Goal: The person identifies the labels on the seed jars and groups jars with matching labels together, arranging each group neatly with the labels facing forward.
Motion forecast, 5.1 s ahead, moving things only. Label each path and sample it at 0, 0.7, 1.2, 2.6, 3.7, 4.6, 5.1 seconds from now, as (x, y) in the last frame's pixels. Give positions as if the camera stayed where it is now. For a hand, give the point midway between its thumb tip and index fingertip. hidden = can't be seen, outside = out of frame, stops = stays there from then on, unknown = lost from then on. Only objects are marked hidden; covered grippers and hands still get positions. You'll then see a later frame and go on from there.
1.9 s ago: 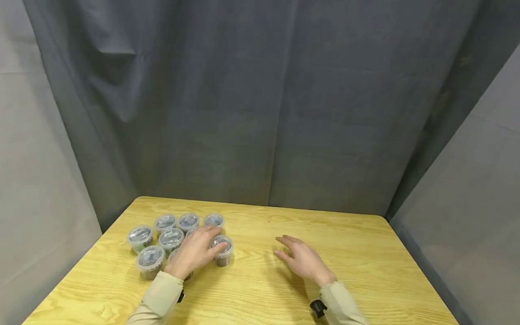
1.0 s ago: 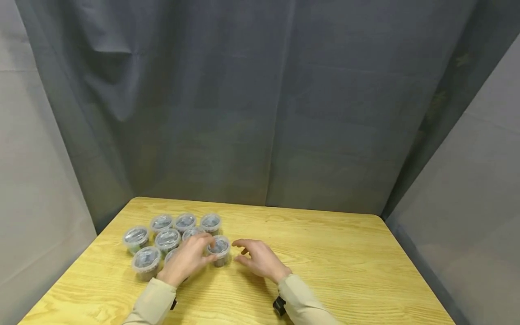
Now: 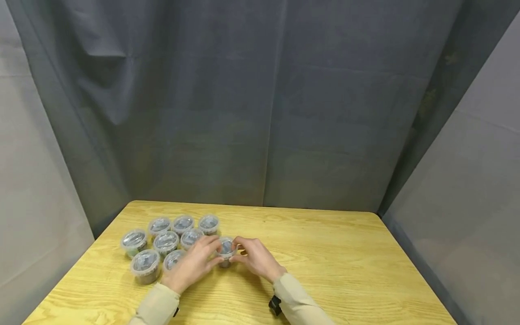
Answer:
clear seed jar with purple label: (226, 252) (242, 243) (248, 239) (258, 237) (259, 238) (259, 236) (261, 234)
left hand: (230, 254) (247, 238) (253, 235) (261, 239) (260, 240) (263, 238) (265, 237)
right hand: (239, 253) (257, 245) (265, 241) (277, 238) stops

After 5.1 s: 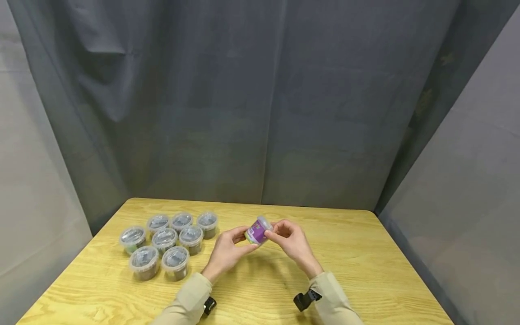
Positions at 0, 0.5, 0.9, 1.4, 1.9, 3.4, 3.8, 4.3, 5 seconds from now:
clear seed jar with purple label: (259, 231) (259, 230) (260, 230) (263, 229) (265, 235) (286, 226) (295, 226) (297, 226) (299, 226)
left hand: (263, 234) (263, 232) (263, 232) (264, 230) (268, 226) (286, 224) (293, 225) (295, 224) (297, 226)
right hand: (277, 231) (277, 229) (279, 229) (279, 226) (280, 234) (296, 228) (306, 227) stops

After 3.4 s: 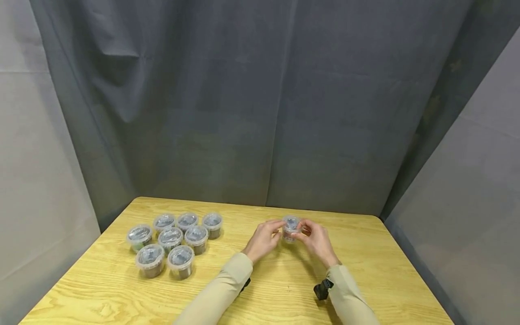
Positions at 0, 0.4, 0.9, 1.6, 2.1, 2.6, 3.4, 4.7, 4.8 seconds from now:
clear seed jar with purple label: (291, 228) (299, 229) (301, 228) stops
left hand: (290, 226) (297, 228) (300, 227) (301, 229) (290, 226) (270, 229) (261, 233) (220, 240) (217, 240)
right hand: (301, 231) (310, 230) (312, 230) (312, 229) (311, 224) (295, 227) (304, 225) (255, 242) (252, 244)

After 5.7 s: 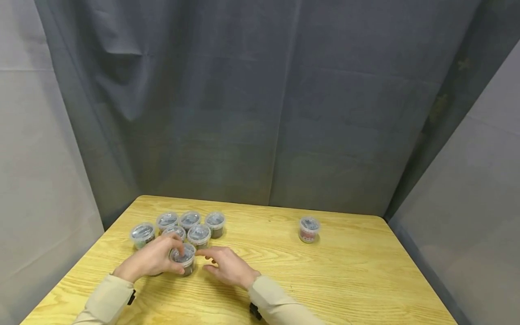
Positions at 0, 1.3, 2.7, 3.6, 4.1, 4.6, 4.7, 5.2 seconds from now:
clear seed jar with orange label: (184, 259) (207, 256) (246, 238) (261, 227) (265, 228) stops
left hand: (194, 261) (212, 259) (254, 230) (267, 228) (271, 230) (275, 232) stops
right hand: (208, 258) (222, 259) (262, 234) (279, 226) (284, 227) stops

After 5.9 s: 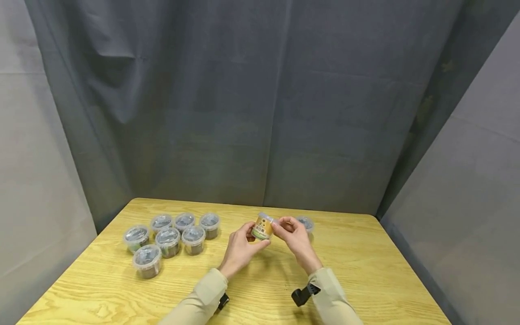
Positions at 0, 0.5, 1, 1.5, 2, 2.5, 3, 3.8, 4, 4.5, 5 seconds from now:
clear seed jar with orange label: (263, 227) (267, 228) (282, 241) (294, 245) (306, 249) stops
left hand: (272, 231) (275, 230) (287, 225) (300, 238) (310, 245) (313, 248) (310, 247) (285, 237) (276, 234) (249, 233) (230, 232)
right hand: (282, 222) (284, 225) (298, 236) (308, 243) (320, 248) (324, 250) (322, 242) (310, 228) (297, 227) (262, 236) (237, 243)

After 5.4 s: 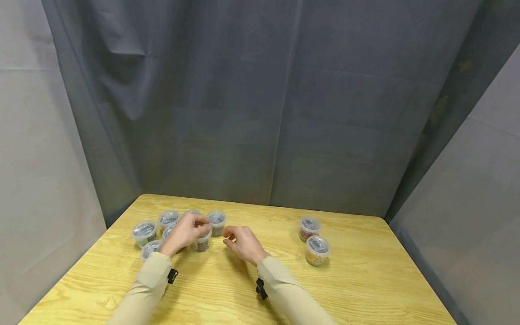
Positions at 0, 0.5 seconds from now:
left hand: (220, 225) (208, 233)
right hand: (231, 237) (218, 237)

